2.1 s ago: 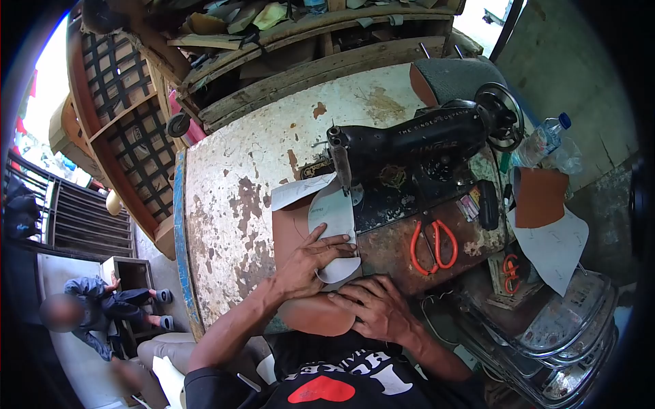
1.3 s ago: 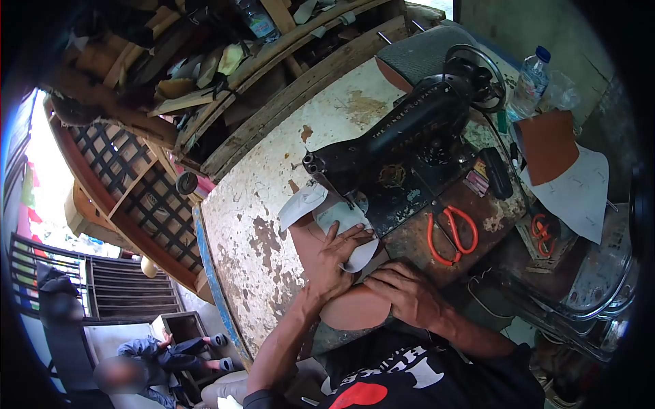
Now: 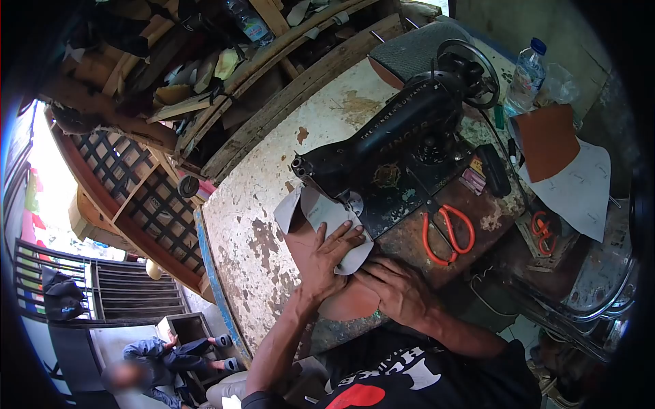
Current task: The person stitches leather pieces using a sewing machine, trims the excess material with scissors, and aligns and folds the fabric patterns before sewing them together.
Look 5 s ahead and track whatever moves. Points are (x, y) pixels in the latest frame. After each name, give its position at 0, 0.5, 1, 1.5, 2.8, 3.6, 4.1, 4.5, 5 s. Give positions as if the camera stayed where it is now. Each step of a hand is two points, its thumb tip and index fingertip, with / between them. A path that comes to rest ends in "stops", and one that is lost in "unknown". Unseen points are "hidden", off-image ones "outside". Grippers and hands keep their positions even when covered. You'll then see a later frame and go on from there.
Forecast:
stitched brown leather cover with white backing: (321, 237) (316, 225) (318, 227) (317, 226) (306, 214) (301, 206) (295, 204) (292, 213) (292, 214)
left hand: (356, 262)/(364, 238) (347, 248)/(358, 225) (346, 261)/(360, 239) (346, 268)/(360, 242) (337, 243)/(348, 220) (336, 239)/(348, 216) (343, 237)/(351, 215) (347, 233)/(354, 215) (346, 233)/(353, 214)
right hand: (375, 288)/(360, 271) (372, 276)/(353, 259) (368, 279)/(356, 261) (367, 295)/(357, 275) (362, 270)/(352, 248) (356, 264)/(351, 245) (355, 261)/(351, 244) (353, 265)/(352, 249) (345, 276)/(350, 257)

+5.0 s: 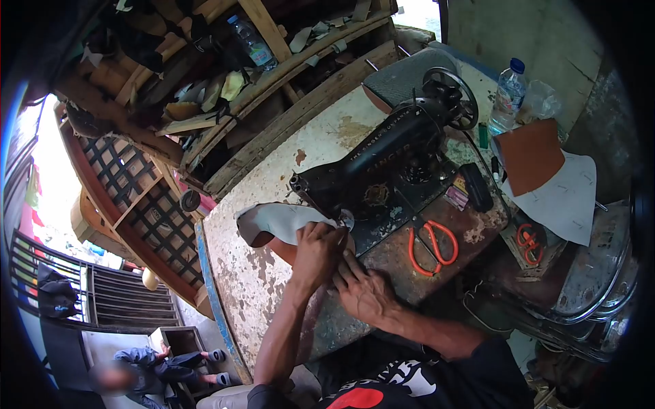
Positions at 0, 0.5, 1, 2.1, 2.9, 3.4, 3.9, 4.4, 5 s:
stitched brown leather cover with white backing: (289, 228) (290, 234) (286, 237) (285, 238) (279, 241) (277, 244) (276, 247) (244, 255) (235, 299)
orange-handled scissors: (424, 231) (424, 231) (424, 231) (424, 231) (424, 231) (424, 231) (424, 231) (424, 231) (374, 306)
left hand: (338, 247)/(345, 230) (336, 258)/(343, 242) (336, 251)/(341, 238) (336, 248)/(341, 234) (336, 238)/(337, 228) (338, 244)/(338, 233) (338, 239)/(336, 229) (288, 235)/(287, 231) (274, 306)/(274, 294)
right hand: (337, 287)/(341, 269) (334, 292)/(338, 275) (333, 288)/(339, 272) (331, 287)/(333, 274) (329, 181)/(325, 180) (342, 166)/(325, 165) (340, 169)/(328, 165) (361, 204)/(362, 194) (379, 304)/(379, 274)

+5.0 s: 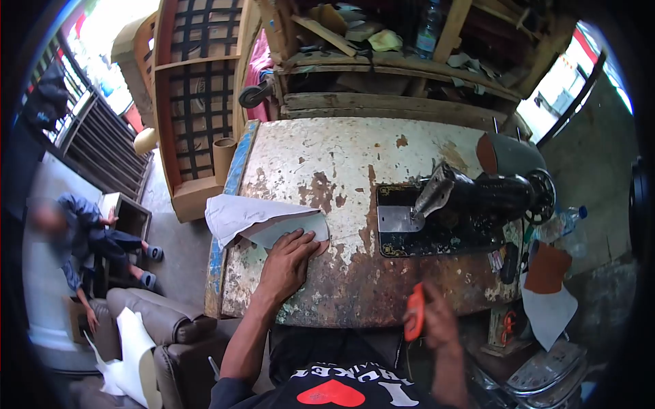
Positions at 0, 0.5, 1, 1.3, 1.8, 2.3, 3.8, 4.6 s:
stitched brown leather cover with white backing: (268, 222) (263, 225) (284, 241) (285, 258) (283, 261) (283, 262) (334, 275) (330, 303)
orange-handled scissors: (416, 305) (350, 281) (374, 287) (357, 285) (351, 285) (358, 289) (399, 292) (380, 285)
left hand: (306, 254)/(315, 242) (305, 259)/(314, 246) (301, 220)/(306, 213) (307, 237)/(309, 225) (307, 245)/(308, 233) (310, 254)/(315, 225) (345, 234)/(346, 190) (346, 250)/(346, 241)
right hand: (413, 306)/(418, 281) (345, 280)/(344, 271) (367, 298)/(390, 272) (345, 305)/(377, 278) (343, 302)/(367, 272) (357, 306)/(373, 277) (377, 304)/(392, 288) (366, 301)/(393, 271)

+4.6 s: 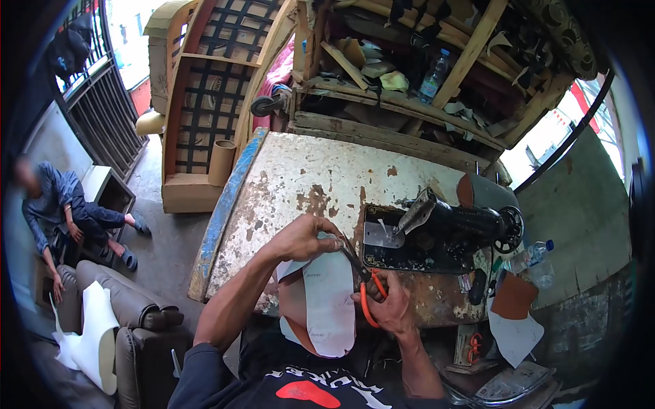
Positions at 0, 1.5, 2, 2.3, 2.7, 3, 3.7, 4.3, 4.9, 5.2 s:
stitched brown leather cover with white backing: (317, 297) (303, 263) (288, 268) (285, 266) (299, 282) (305, 296) (315, 333) (303, 267) (324, 272) (312, 262)
orange-handled scissors: (366, 280) (424, 276) stops
left hand: (338, 249)/(339, 243) (285, 232)/(281, 201) (244, 242)/(260, 223) (257, 239)/(266, 227) (271, 239)/(271, 231) (283, 267)/(281, 251) (315, 302)/(307, 299) (271, 259)/(265, 248) (323, 283)/(316, 252) (307, 264)/(307, 243)
right hand: (351, 297)/(375, 276) (395, 277)/(407, 258) (323, 289)/(338, 278) (300, 289)/(314, 251) (338, 257)/(329, 249) (339, 265)/(328, 261) (322, 298)/(318, 293) (361, 259)/(366, 243) (350, 306)/(350, 284) (492, 300)/(503, 294)

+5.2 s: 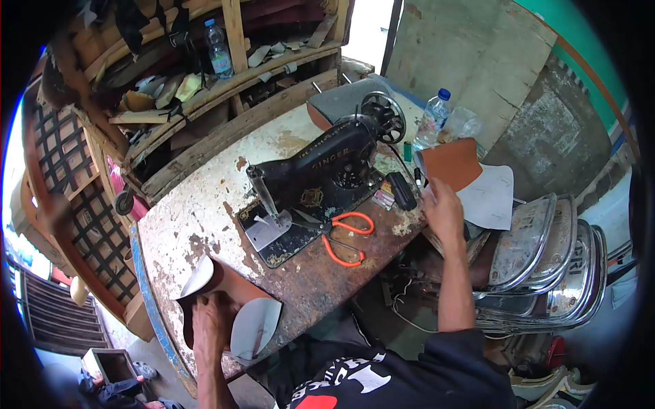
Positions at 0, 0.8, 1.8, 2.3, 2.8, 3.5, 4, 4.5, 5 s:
stitched brown leather cover with white backing: (231, 305) (221, 325) (170, 308) (185, 328) (107, 325) (241, 370) (257, 358) (133, 271) (185, 276)
square brown leather sheet with white backing: (451, 165) (445, 159) (217, 347) (255, 331) (251, 328) (265, 295) (265, 295) (251, 323) (259, 323)
left hand: (229, 310)/(215, 294) (235, 338)/(228, 332) (177, 346)/(161, 331) (167, 323)/(168, 316) (72, 321)/(72, 332) (262, 345)/(250, 323) (249, 327)/(239, 315) (140, 257)/(132, 261) (248, 368)/(222, 322)
right hand: (425, 194)/(432, 178) (468, 138)/(469, 138) (262, 375)/(236, 347) (209, 253)/(206, 247) (211, 277)/(210, 270) (257, 353)/(248, 343) (287, 329)/(281, 329) (318, 332)/(288, 319) (303, 314)/(306, 307)

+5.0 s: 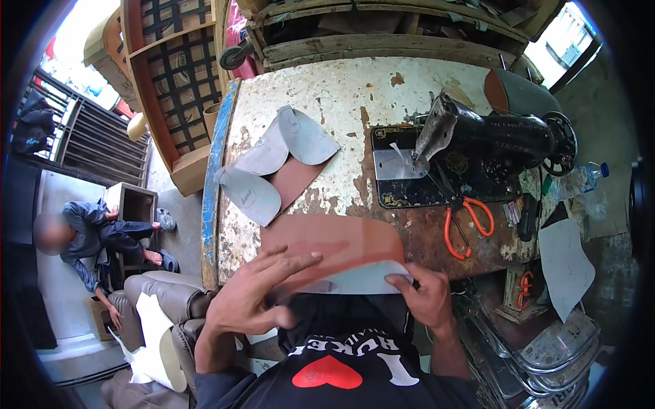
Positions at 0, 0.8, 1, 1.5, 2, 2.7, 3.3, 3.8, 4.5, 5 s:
square brown leather sheet with white backing: (333, 256) (341, 287) (343, 224) (351, 235) (337, 245) (321, 253) (319, 253) (319, 257) (354, 243) (352, 247)
left hand: (308, 315)/(307, 245) (338, 261)/(356, 234) (444, 234)/(493, 193) (355, 256)/(368, 232) (385, 215)/(399, 204) (345, 220)/(357, 205) (366, 221)/(356, 193) (370, 221)/(363, 189) (417, 216)/(420, 189) (414, 222)/(416, 196)
right hand: (390, 278)/(396, 272) (369, 304)/(375, 264) (409, 263)/(416, 249) (411, 281)/(414, 271) (401, 292)/(406, 273) (384, 305)/(375, 286) (385, 310)/(377, 290) (379, 300)/(387, 288) (443, 201)/(447, 191) (435, 158)/(433, 155)

